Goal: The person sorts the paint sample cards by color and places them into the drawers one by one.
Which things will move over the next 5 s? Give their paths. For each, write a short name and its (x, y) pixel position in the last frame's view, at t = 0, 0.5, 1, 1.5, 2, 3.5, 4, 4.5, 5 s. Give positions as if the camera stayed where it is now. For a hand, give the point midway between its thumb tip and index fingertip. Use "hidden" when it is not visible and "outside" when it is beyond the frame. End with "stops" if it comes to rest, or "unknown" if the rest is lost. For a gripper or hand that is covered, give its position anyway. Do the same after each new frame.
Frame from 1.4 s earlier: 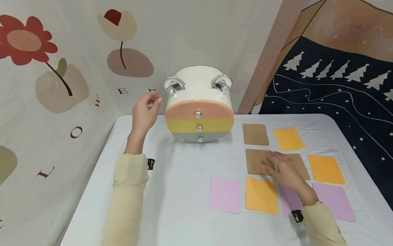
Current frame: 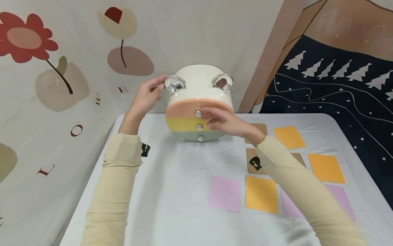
peach drawer: (199, 109) (199, 110) (198, 121) (198, 137) stops
orange paint sample card: (262, 194) (262, 194) (262, 194) (262, 194) (262, 194) (262, 194) (264, 189) (273, 158) (255, 114)
right hand: (198, 119) (195, 118) (197, 133) (198, 151) (212, 152) (268, 187) (273, 177) (285, 142) (267, 97)

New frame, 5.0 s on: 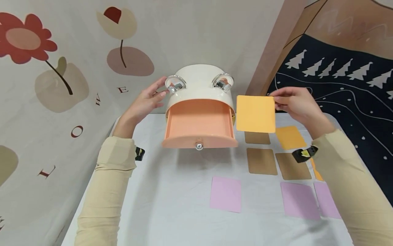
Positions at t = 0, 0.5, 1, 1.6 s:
orange paint sample card: (256, 114) (224, 120) (217, 124) (216, 126)
right hand: (267, 96) (232, 101) (224, 108) (226, 117)

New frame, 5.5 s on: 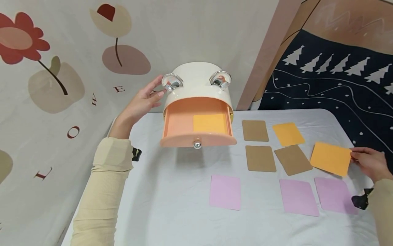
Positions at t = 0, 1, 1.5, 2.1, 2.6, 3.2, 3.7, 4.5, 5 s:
orange paint sample card: (331, 159) (279, 118) (243, 115) (226, 116) (212, 121) (209, 124) stops
right hand: (347, 152) (290, 103) (253, 96) (235, 99) (221, 105) (252, 100) (287, 118) (288, 133) (290, 139)

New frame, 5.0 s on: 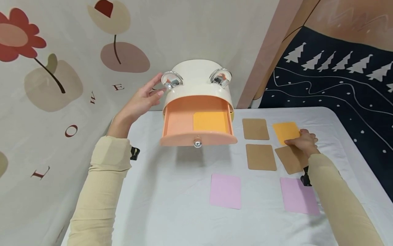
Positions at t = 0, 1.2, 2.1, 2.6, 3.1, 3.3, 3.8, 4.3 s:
orange paint sample card: (287, 133) (295, 129) (281, 105) (249, 113) (238, 115) (235, 117) (214, 121) (210, 123)
right hand: (290, 137) (303, 132) (292, 109) (262, 114) (249, 116) (246, 118) (225, 122) (228, 118)

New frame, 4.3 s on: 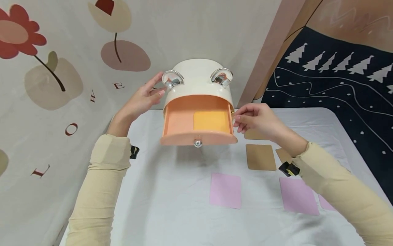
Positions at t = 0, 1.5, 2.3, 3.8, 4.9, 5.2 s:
peach drawer: (198, 135) (199, 109) (198, 105) stops
yellow drawer: hidden (199, 124) (198, 122) (199, 144) stops
right hand: (229, 118) (203, 118) (197, 128) (200, 168) (295, 145) (296, 149)

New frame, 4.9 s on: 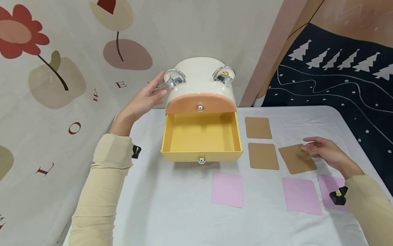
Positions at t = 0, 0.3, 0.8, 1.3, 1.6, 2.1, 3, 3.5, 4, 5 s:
brown paint sample card: (298, 159) (298, 159) (297, 161) (299, 163) (303, 152) (283, 130) (217, 129) (211, 133) (206, 140) (206, 140)
right hand: (298, 144) (300, 148) (298, 151) (306, 150) (311, 140) (293, 112) (226, 111) (218, 116) (227, 116) (271, 141)

